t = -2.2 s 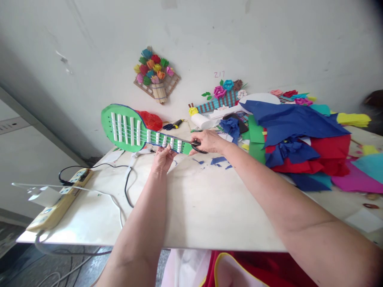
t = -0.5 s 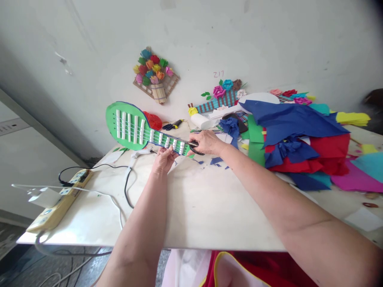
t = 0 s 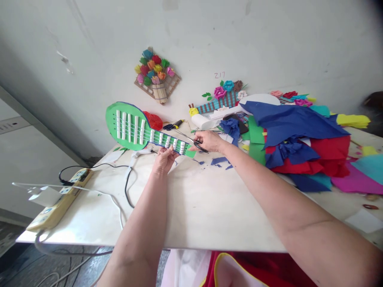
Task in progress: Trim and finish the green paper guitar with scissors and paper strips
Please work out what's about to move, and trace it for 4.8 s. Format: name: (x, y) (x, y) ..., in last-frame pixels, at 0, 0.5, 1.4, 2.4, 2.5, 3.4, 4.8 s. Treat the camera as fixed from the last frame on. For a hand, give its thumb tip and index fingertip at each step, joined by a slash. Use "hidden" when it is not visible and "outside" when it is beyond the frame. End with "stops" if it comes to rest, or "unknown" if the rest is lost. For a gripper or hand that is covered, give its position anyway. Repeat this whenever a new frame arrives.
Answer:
green paper guitar: (142, 132) (143, 130) (142, 130) (142, 131) (142, 131) (142, 131) (154, 131)
black-handled scissors: (194, 141) (190, 144) (190, 143) (189, 143) (189, 143) (192, 143) (205, 150)
right hand: (189, 149)/(195, 144) (190, 156)/(193, 145) (190, 155)/(193, 144) (188, 155)/(192, 145) (188, 153)/(192, 145) (193, 154)/(195, 145) (206, 154)/(209, 151)

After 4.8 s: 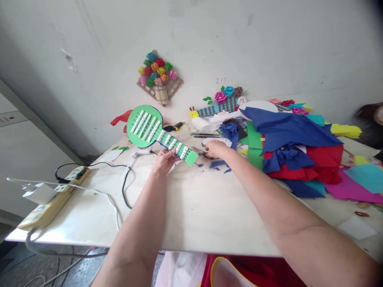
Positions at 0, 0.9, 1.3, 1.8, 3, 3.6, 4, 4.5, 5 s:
green paper guitar: (155, 132) (167, 130) (167, 132) (169, 130) (170, 129) (170, 130) (168, 129) stops
left hand: (176, 150)/(176, 148) (184, 154)/(184, 150) stops
right hand: (205, 157)/(208, 154) (193, 149)/(192, 152) (192, 147)/(192, 148) (195, 147)/(195, 148) (195, 145)/(194, 147) (194, 148)/(195, 152) (194, 149)/(194, 150) (199, 150)/(198, 150) (200, 147)/(197, 146)

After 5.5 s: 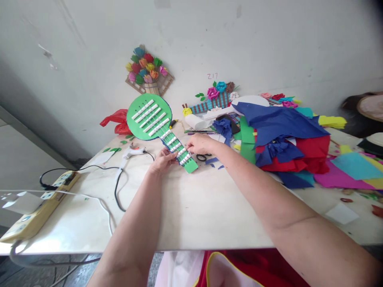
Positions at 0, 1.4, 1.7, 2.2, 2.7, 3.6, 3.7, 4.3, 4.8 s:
green paper guitar: (159, 128) (162, 130) (160, 130) (157, 131) (156, 132) (155, 134) (155, 135) (154, 139) (149, 136)
left hand: (178, 154)/(178, 149) (179, 154)/(179, 149) (178, 153)/(177, 149) (176, 152)/(175, 148) (176, 152)/(175, 147) (175, 150)/(174, 147) (174, 150)/(174, 147) (170, 149)/(169, 148) (170, 149)/(169, 147)
right hand: (190, 151)/(189, 152) (187, 153)/(190, 152) (191, 153)/(192, 154) (194, 149)/(191, 148) (192, 153)/(190, 155) (190, 150)/(189, 151) (189, 150)/(189, 150) (187, 145)/(186, 146) (192, 144)/(189, 140)

